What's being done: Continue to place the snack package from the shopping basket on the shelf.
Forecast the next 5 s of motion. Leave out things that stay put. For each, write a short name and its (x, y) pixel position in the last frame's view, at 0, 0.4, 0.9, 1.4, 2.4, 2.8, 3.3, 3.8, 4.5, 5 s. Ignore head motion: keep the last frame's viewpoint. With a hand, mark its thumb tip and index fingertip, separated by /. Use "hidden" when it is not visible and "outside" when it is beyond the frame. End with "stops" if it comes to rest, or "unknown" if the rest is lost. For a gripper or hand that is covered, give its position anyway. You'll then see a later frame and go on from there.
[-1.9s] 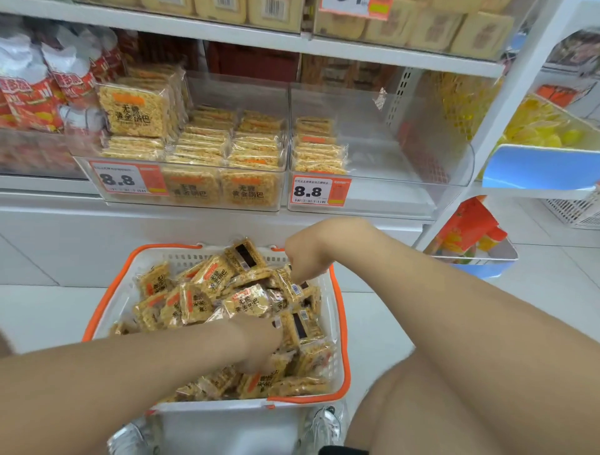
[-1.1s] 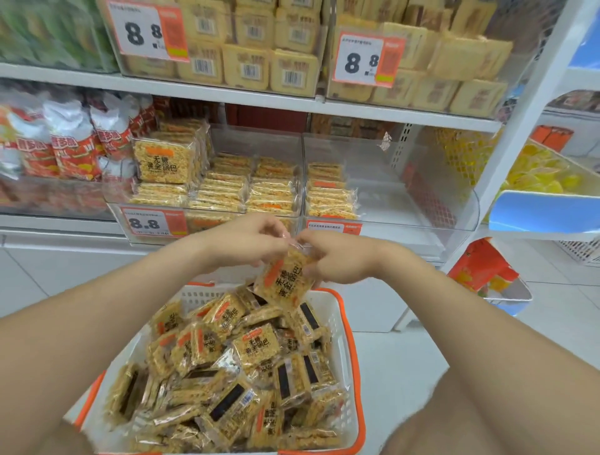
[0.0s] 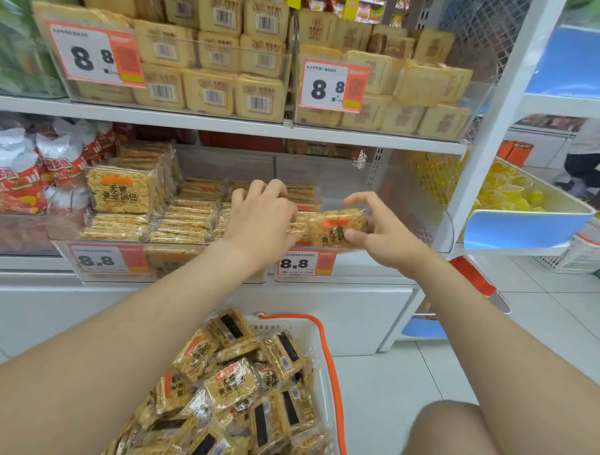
clear-wrapped rice cracker pack: (337, 230) (334, 244) (318, 246) (313, 246) (307, 245) (301, 241) (303, 243) stops
clear-wrapped rice cracker pack: outside outside outside outside outside outside outside outside (316, 419) (303, 314)
left hand: (300, 231)/(295, 221) (282, 237)/(286, 230) (285, 232)/(283, 225) (287, 226)/(288, 228) (284, 239)/(269, 253) (288, 251)/(282, 245) (270, 254)/(264, 255) (279, 425)/(258, 432) (291, 396)/(288, 402) (267, 307)/(272, 300)
right hand: (349, 232)/(345, 207) (339, 235)/(341, 228) (329, 234)/(330, 243) (318, 239)/(340, 232) (317, 239)/(323, 242) (322, 220)/(321, 226) (310, 232)/(310, 247) (314, 346)/(321, 351) (319, 315)/(325, 323) (327, 308)/(326, 301)

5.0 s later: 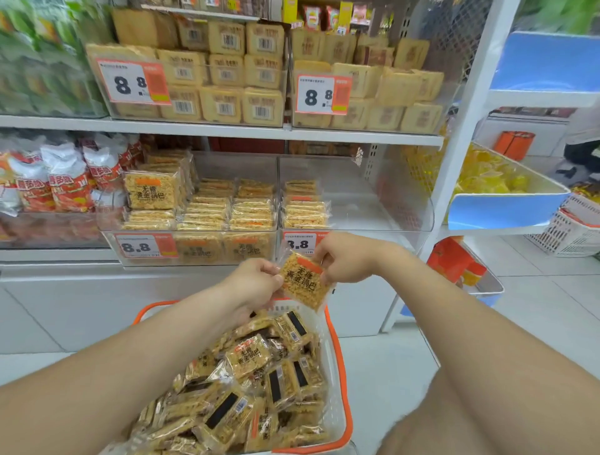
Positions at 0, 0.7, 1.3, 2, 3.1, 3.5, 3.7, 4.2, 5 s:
clear-wrapped rice cracker pack: (305, 281) (346, 175) (327, 182) (334, 191) stops
left hand: (276, 279)/(280, 274) (310, 198)/(304, 204) (299, 197)/(292, 198) (301, 204)/(294, 202) (300, 203)/(295, 201) (304, 195)/(299, 200) (309, 188)/(309, 193) (315, 227)/(299, 231) (292, 390)/(288, 378)
right hand: (325, 277)/(324, 273) (358, 179)/(363, 181) (328, 189)/(336, 189) (335, 199)/(338, 189) (348, 190)/(340, 178) (347, 194)/(351, 174) (344, 196)/(350, 177) (324, 190)/(333, 202) (333, 311)/(342, 311)

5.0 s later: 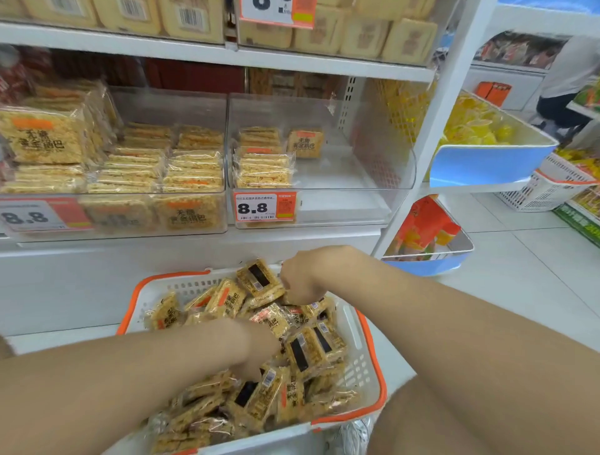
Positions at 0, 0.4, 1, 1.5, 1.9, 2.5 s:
clear-wrapped rice cracker pack: (256, 396) (244, 404) (284, 272) (269, 239) (270, 234) (274, 188)
left hand: (253, 371)/(250, 357) (259, 399)/(268, 363) (285, 251)/(274, 260) (267, 204)/(249, 224) (265, 194)/(258, 224) (238, 133)/(257, 167)
right hand: (298, 286)/(307, 287) (279, 279)/(282, 277) (301, 287)/(285, 232) (285, 235)/(293, 242) (292, 222)/(284, 228) (283, 197)/(278, 173)

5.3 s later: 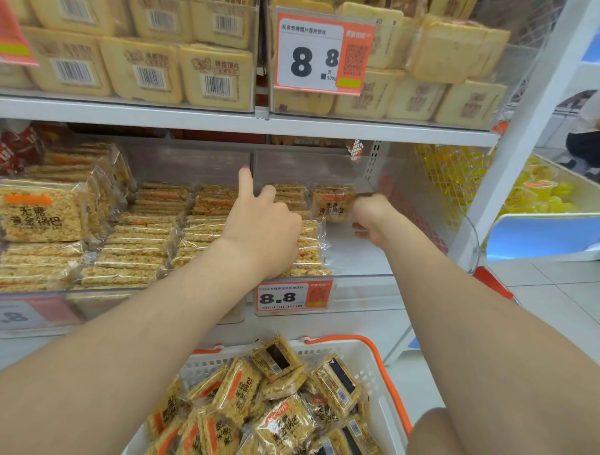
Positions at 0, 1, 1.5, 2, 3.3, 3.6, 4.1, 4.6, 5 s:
clear-wrapped rice cracker pack: (276, 358) (276, 358) (287, 364) (300, 358) (301, 259) (281, 250) (162, 217) (57, 205) (42, 216)
left hand: (288, 232)/(273, 238) (247, 385)/(245, 375) (264, 379)/(282, 384) (284, 360)/(292, 376) (252, 254)/(282, 260) (247, 204)/(256, 235) (94, 200)/(95, 232) outside outside
right hand: (359, 209)/(351, 205) (322, 370)/(333, 386) (324, 372)/(329, 381) (334, 355)/(344, 369) (327, 269)/(322, 266) (303, 244)/(290, 227) (145, 206)/(172, 195) (49, 208)/(69, 185) (17, 223)/(29, 197)

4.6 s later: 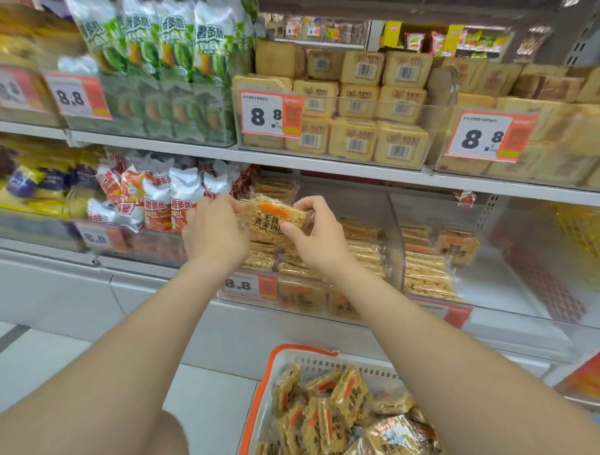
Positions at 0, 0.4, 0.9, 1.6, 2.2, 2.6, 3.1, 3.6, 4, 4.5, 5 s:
clear-wrapped rice cracker pack: (272, 220) (257, 225) (269, 233) (258, 230) stops
clear-wrapped rice cracker pack: (350, 394) (350, 394) (350, 394) (350, 394) (358, 395) (372, 396) (392, 396) (423, 391) (457, 335) (485, 249) (452, 253)
left hand: (240, 231)/(241, 209) (232, 239)/(243, 209) (252, 237)/(263, 231) (349, 378)/(341, 380) (352, 403)/(359, 380) (359, 397)/(362, 392) (376, 385)/(391, 372) (401, 374)/(426, 353) (442, 308)/(454, 283) (433, 272)/(441, 260) (424, 264)/(421, 265)
right hand: (285, 222)/(296, 209) (259, 228)/(269, 213) (287, 234)/(285, 237) (404, 387)/(391, 386) (431, 392)/(411, 380) (430, 390)/(413, 383) (440, 383)/(429, 373) (460, 378)/(446, 369) (465, 313)/(474, 328) (503, 236)/(503, 247) (458, 260)/(462, 251)

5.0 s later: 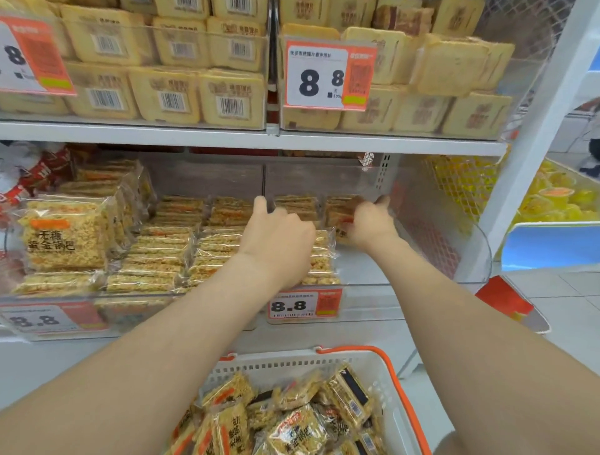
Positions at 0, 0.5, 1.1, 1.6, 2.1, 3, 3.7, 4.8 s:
clear-wrapped rice cracker pack: (299, 391) (299, 391) (299, 391) (299, 391) (309, 387) (315, 373) (335, 335) (344, 233)
left hand: (296, 244)/(294, 245) (295, 245)/(290, 249) (316, 241)/(325, 230) (341, 362)/(331, 364) (275, 419)/(311, 409) (289, 341)/(282, 374) (312, 274)/(298, 326) (329, 249)/(317, 255)
right hand: (348, 229)/(353, 218) (350, 220)/(352, 211) (371, 226)/(356, 234) (368, 394)/(348, 363) (357, 389)/(338, 367) (332, 384)/(323, 354) (331, 313)/(352, 326) (347, 234)/(358, 218)

